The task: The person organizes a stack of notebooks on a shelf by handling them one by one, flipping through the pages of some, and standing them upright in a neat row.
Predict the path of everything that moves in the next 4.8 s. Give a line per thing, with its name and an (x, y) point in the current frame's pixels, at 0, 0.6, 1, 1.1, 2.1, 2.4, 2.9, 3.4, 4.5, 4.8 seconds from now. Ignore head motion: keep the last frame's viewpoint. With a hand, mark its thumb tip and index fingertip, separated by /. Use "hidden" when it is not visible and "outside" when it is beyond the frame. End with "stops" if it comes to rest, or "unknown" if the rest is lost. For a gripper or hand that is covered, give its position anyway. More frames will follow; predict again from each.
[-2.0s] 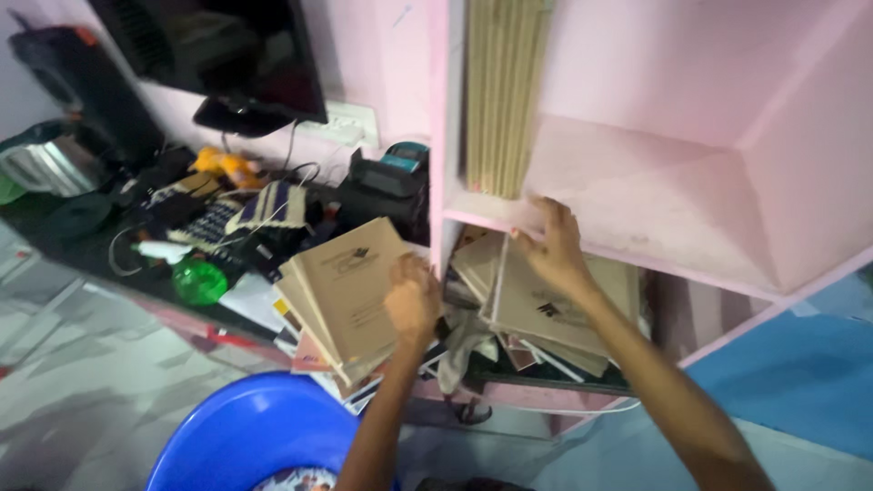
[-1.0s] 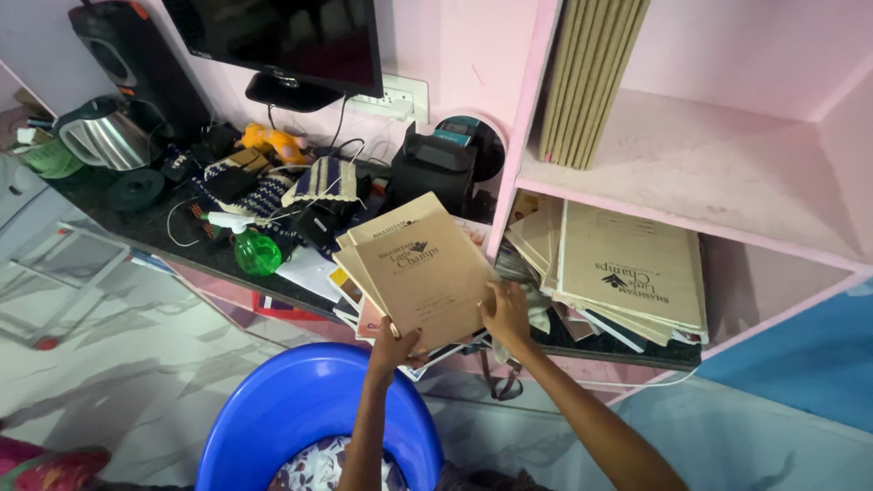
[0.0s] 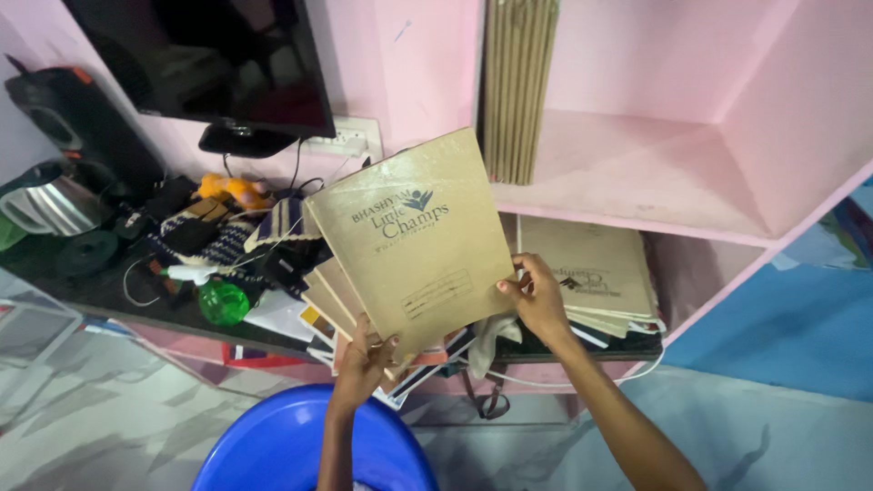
brown Little Champs notebook: (415, 241) (594, 161) (614, 105) (622, 90) (543, 75) (542, 81) (542, 83) (543, 80) (545, 113) (545, 113)
left hand: (395, 341)/(381, 310) (535, 271)/(530, 238) (568, 213)/(560, 183) (567, 199)/(566, 169) (546, 174)/(528, 182) (553, 183)/(534, 182) (549, 182)/(535, 181) (544, 184)/(532, 183) (543, 210)/(541, 200) (522, 249)/(522, 221)
right hand: (499, 287)/(508, 266) (628, 203)/(636, 190) (638, 155)/(640, 147) (624, 138)/(626, 131) (543, 118)/(537, 101) (543, 101)/(535, 103) (550, 95)/(539, 106) (553, 93)/(544, 104) (571, 176)/(569, 167) (571, 199)/(569, 179)

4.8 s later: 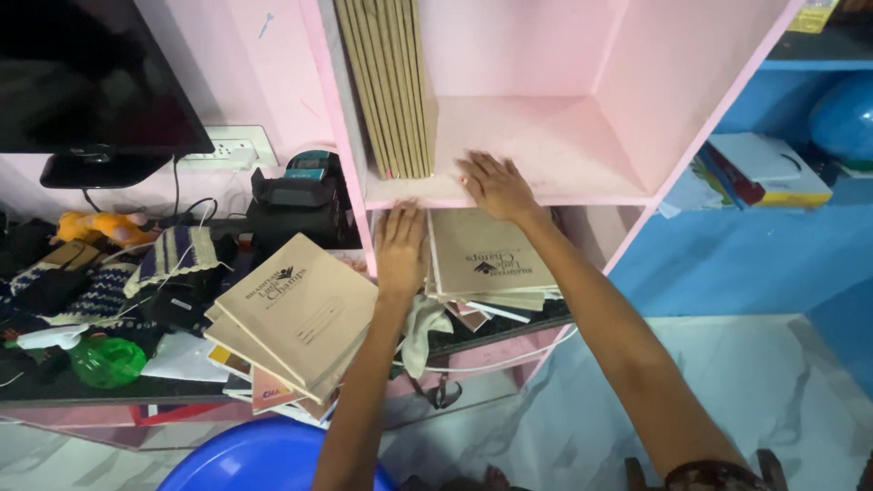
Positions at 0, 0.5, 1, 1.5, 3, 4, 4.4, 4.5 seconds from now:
brown Little Champs notebook: (300, 308) (300, 308) (294, 305) (291, 287) (311, 331) (329, 314) (351, 306) (350, 299)
left hand: (424, 239)/(419, 211) (289, 337)/(278, 331) (255, 396)/(248, 401) (243, 401)/(227, 410) (283, 369)/(268, 384) (277, 374)/(263, 350) (298, 362)/(284, 341) (307, 355)/(264, 328)
right hand: (465, 181)/(462, 162) (450, 234)/(459, 196) (321, 392)/(309, 356) (310, 341)/(305, 323) (363, 343)/(379, 318) (378, 337)/(379, 307) (396, 319)/(395, 300) (396, 315)/(396, 295)

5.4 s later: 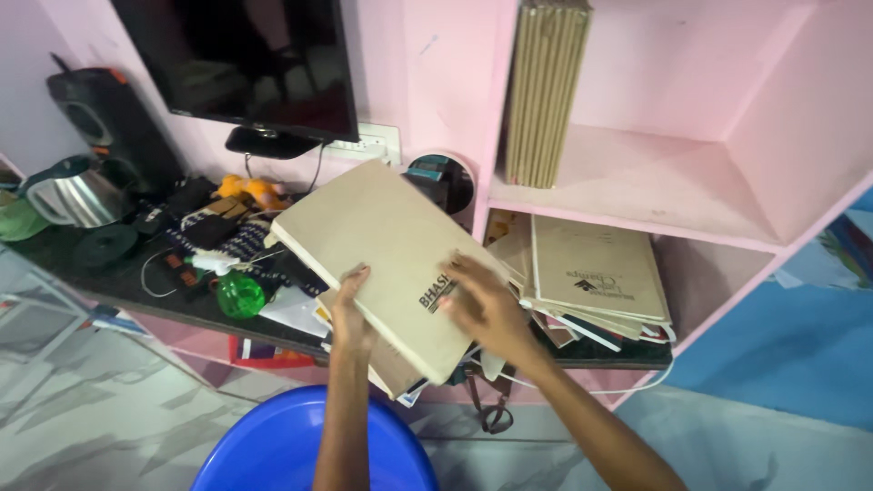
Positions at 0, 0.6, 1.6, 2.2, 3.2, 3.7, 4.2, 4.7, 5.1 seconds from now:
brown Little Champs notebook: (389, 263) (426, 289) (704, 213) (688, 93) (579, 89) (567, 91) (563, 93) stops
left hand: (361, 273)/(366, 261) (374, 296)/(384, 289) (578, 281)/(553, 221) (626, 236)/(625, 190) (565, 200)/(554, 194) stops
right hand: (441, 307)/(440, 268) (496, 286)/(488, 271) (730, 273)/(759, 259) (660, 166)/(672, 161) (585, 120)/(575, 121) (570, 127)/(560, 130) (572, 118)/(554, 129) stops

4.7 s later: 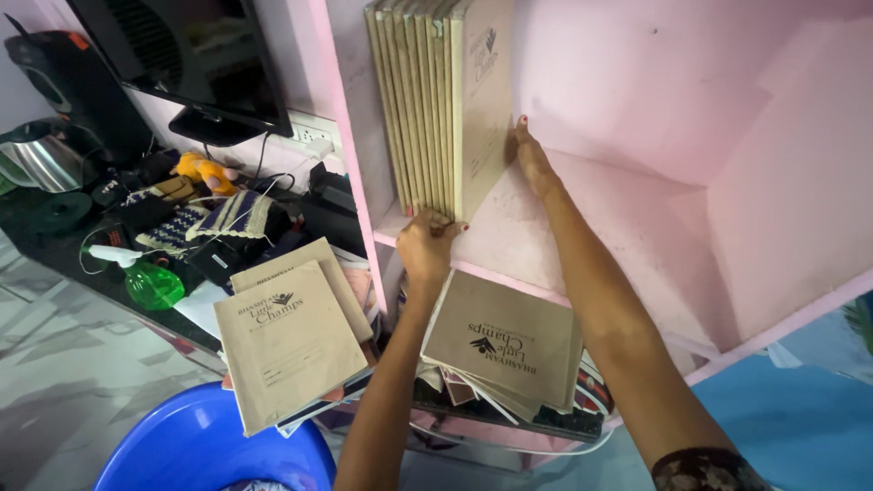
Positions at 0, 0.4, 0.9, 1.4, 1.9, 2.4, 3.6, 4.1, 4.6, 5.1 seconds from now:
brown Little Champs notebook: (291, 345) (291, 345) (291, 345) (291, 345) (289, 326) (296, 332) (338, 300) (422, 393) (490, 377) (494, 323)
left hand: (464, 225)/(443, 225) (460, 226)/(443, 226) (461, 228)/(443, 230) (450, 251)/(436, 236) (273, 344)/(240, 335) (255, 338)/(240, 346) (229, 316)/(231, 283) (401, 421)/(407, 349) (421, 389)/(428, 358) (416, 367)/(420, 340)
right hand: (524, 118)/(511, 129) (520, 121)/(510, 130) (512, 128)/(509, 130) (514, 165)/(534, 157) (424, 288)/(428, 272) (322, 363)/(323, 348) (414, 371)/(426, 348) (477, 433)/(455, 417) (587, 460)/(673, 416) (569, 432)/(573, 413)

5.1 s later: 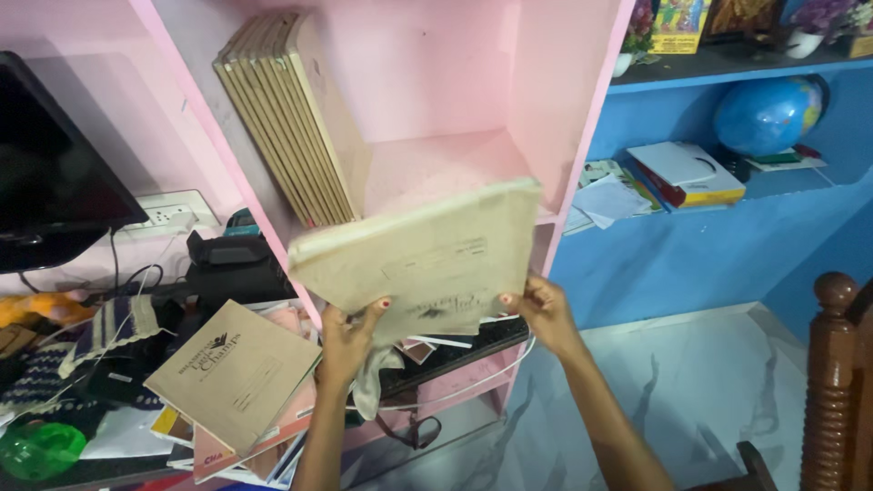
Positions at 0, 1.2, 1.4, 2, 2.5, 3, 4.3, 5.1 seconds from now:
brown Little Champs notebook: (423, 262) (502, 252) (548, 195) (520, 214) (440, 171) (359, 96) (345, 123) (350, 125)
left hand: (384, 303)/(377, 286) (491, 298)/(480, 256) (527, 286)/(543, 240) (473, 242)/(401, 189) (412, 218)/(414, 213) (376, 173)/(371, 161) (371, 204)/(358, 213) (372, 207)/(356, 210)
right hand: (504, 297)/(501, 286) (541, 265)/(526, 229) (548, 277)/(532, 227) (559, 208)/(542, 200) (487, 143)/(488, 133) (382, 181)/(398, 165) (367, 142)/(368, 139) (371, 115)/(357, 135)

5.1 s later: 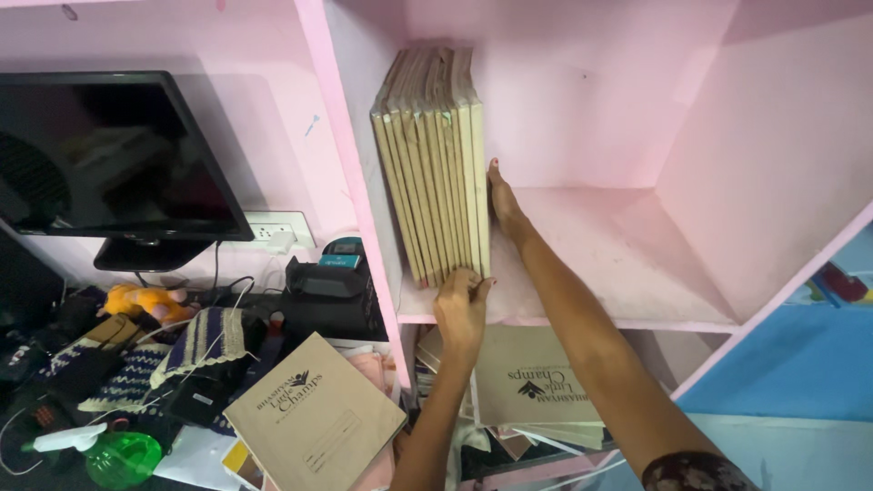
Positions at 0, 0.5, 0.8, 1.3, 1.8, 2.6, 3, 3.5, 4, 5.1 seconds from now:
brown Little Champs notebook: (315, 415) (315, 415) (315, 415) (315, 415) (315, 415) (309, 413) (307, 410) (310, 418) (296, 378) (572, 286)
left hand: (493, 280)/(474, 282) (490, 281)/(472, 284) (492, 284)/(475, 285) (473, 294)/(470, 292) (386, 413)/(368, 402) outside (292, 490)/outside (274, 488)/(270, 469) outside/(252, 477) (507, 403)/(498, 348)
right hand: (494, 162)/(469, 179) (492, 161)/(470, 177) (495, 165)/(485, 174) (501, 228)/(499, 221) (461, 372)/(464, 337) (387, 460)/(382, 444) (363, 437)/(365, 399) (378, 429)/(377, 419) (383, 431)/(376, 403) (639, 362)/(628, 337)

